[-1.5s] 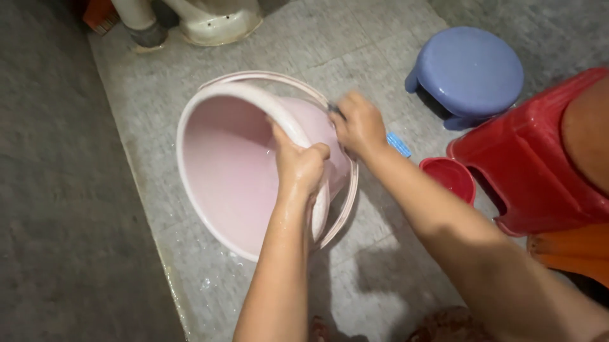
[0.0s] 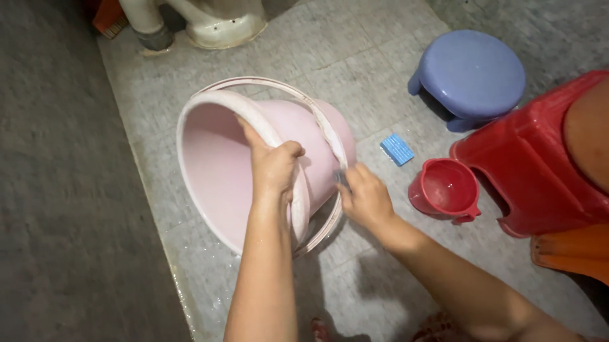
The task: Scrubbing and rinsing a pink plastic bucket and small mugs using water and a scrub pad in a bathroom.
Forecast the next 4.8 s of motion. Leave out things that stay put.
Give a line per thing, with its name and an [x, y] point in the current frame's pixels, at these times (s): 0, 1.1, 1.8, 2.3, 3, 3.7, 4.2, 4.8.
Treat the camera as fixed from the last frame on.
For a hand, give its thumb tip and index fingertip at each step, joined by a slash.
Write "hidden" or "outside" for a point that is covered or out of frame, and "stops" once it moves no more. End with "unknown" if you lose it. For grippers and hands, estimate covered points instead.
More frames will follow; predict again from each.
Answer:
pink plastic bucket: [265, 166] [254, 165] [253, 161] [254, 161] [259, 162] [252, 164] stops
dark scrub pad: [342, 178] [337, 162] [338, 204] [321, 123] [333, 153] [343, 132] [344, 181] [343, 196]
left hand: [298, 147]/[237, 111] [283, 128]/[212, 107] [267, 128]/[200, 117] [268, 131]/[202, 113] [270, 131]/[204, 115] [268, 130]/[200, 123] [271, 128]/[203, 125] [271, 130]/[204, 129]
right hand: [338, 182]/[343, 172] [334, 161]/[342, 159] [331, 201]/[335, 196] [317, 128]/[324, 125] [331, 153]/[336, 151] [334, 138]/[339, 131] [339, 181]/[344, 175] [340, 193]/[344, 187]

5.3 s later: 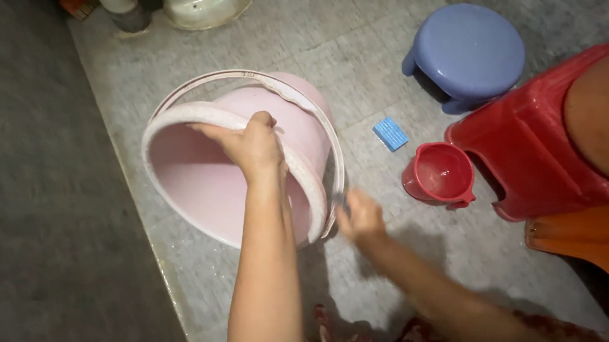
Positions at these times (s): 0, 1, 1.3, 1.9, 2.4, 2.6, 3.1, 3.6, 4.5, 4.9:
pink plastic bucket: [242, 158] [245, 156] [247, 155] [249, 162] [250, 165] [251, 171] [246, 180] [240, 184] [241, 173] [240, 168]
dark scrub pad: [341, 202] [338, 135] [347, 198] [343, 155] [331, 124] [344, 214] [320, 144] [327, 193] [339, 129] [276, 62]
left hand: [267, 116]/[194, 118] [271, 117]/[195, 110] [268, 118]/[190, 111] [277, 116]/[202, 105] [290, 122]/[216, 107] [295, 122]/[218, 106] [284, 165]/[214, 129] [265, 176]/[193, 143] [304, 164]/[230, 116] [298, 168]/[225, 115]
right hand: [338, 198]/[344, 191] [336, 144]/[341, 140] [342, 195]/[349, 191] [338, 159]/[342, 153] [332, 132]/[339, 129] [342, 207]/[347, 202] [319, 144]/[323, 136] [327, 187]/[326, 183] [332, 129]/[339, 125] [274, 75]/[280, 66]

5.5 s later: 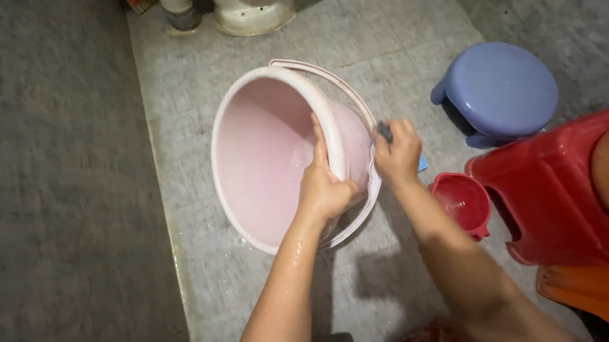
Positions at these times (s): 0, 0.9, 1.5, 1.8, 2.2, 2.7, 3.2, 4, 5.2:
pink plastic bucket: [290, 159] [285, 163] [288, 164] [288, 158] [286, 160] [289, 169] [302, 164] [291, 173] [294, 164]
dark scrub pad: [383, 131] [374, 143] [370, 140] [357, 96] [365, 130] [367, 145] [375, 190] [375, 255] [375, 255]
red plastic mug: [462, 203] [462, 203] [462, 203] [462, 203] [462, 203] [462, 203] [462, 203] [462, 203] [455, 215]
left hand: [349, 183]/[306, 115] [330, 194]/[294, 123] [328, 199]/[299, 122] [336, 197]/[308, 123] [341, 194]/[315, 119] [339, 176]/[288, 117] [344, 177]/[295, 113] [339, 149]/[277, 109] [326, 160]/[266, 113]
right hand: [375, 132]/[381, 129] [369, 147]/[374, 141] [361, 141]/[368, 136] [351, 105]/[357, 96] [361, 133]/[366, 130] [367, 147]/[372, 144] [371, 188]/[376, 187] [395, 237]/[397, 231] [462, 229]/[474, 243]

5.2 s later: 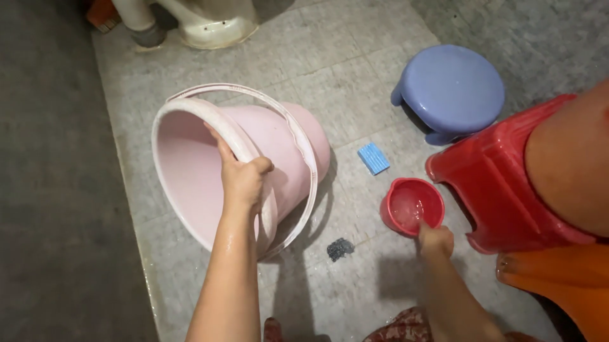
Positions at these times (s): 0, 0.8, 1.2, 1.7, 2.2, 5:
pink plastic bucket: [238, 171] [219, 178] [218, 179] [212, 181] [212, 169] [300, 172]
red plastic mug: [413, 206] [312, 103] [115, 36] [369, 190] [363, 204] outside
left hand: [269, 164]/[206, 123] [267, 166]/[202, 123] [264, 176]/[207, 123] [237, 155]/[170, 127] [228, 119]/[162, 109] [354, 157]/[350, 162]
right hand: [423, 218]/[436, 231] [330, 57]/[365, 50] outside [365, 152]/[377, 131] [391, 193]/[400, 174] outside

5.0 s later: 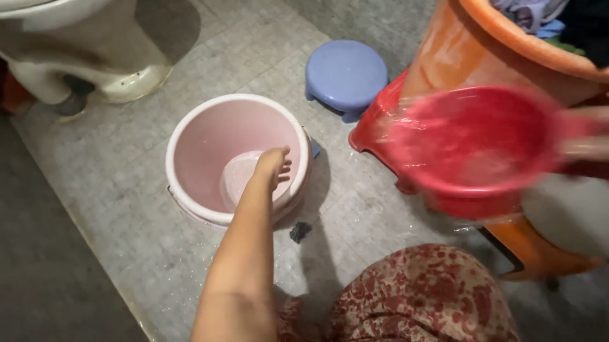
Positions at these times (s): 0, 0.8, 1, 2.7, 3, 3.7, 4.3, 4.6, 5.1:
pink plastic bucket: [239, 161] [239, 161] [239, 161] [186, 254] [172, 267] [236, 192] [283, 182] stops
red plastic mug: [473, 152] [304, 262] [279, 296] hidden hidden [236, 326] [536, 237] outside [553, 223]
left hand: [286, 148]/[287, 154] [287, 299]/[263, 272] [290, 285]/[268, 271] unknown
right hand: [572, 138]/[560, 140] [346, 200]/[323, 218] [325, 184]/[313, 191] [259, 204]/[248, 199] [225, 227]/[220, 223] [279, 244]/[278, 233] outside outside [582, 255]/[571, 256]

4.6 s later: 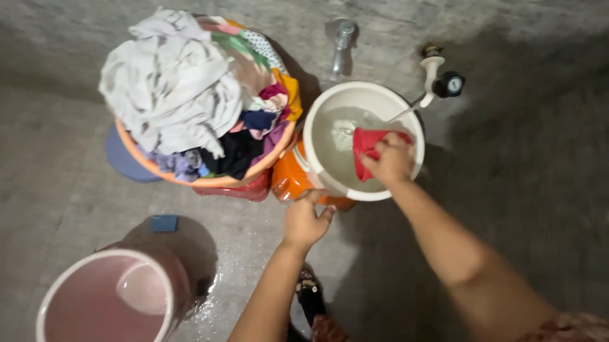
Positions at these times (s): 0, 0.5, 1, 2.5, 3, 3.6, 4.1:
pink plastic bucket: [112, 299] [112, 299] [112, 299] outside outside outside [222, 288]
red plastic mug: [378, 154] [342, 148] [335, 214] outside outside outside outside
left hand: [335, 208]/[329, 191] [343, 196]/[331, 176] [325, 259]/[298, 210] outside outside outside outside
right hand: [360, 157]/[374, 148] [366, 157]/[364, 161] [383, 211]/[368, 208] outside [186, 277]/[182, 273] [195, 278]/[188, 277] [230, 315]/[235, 298]

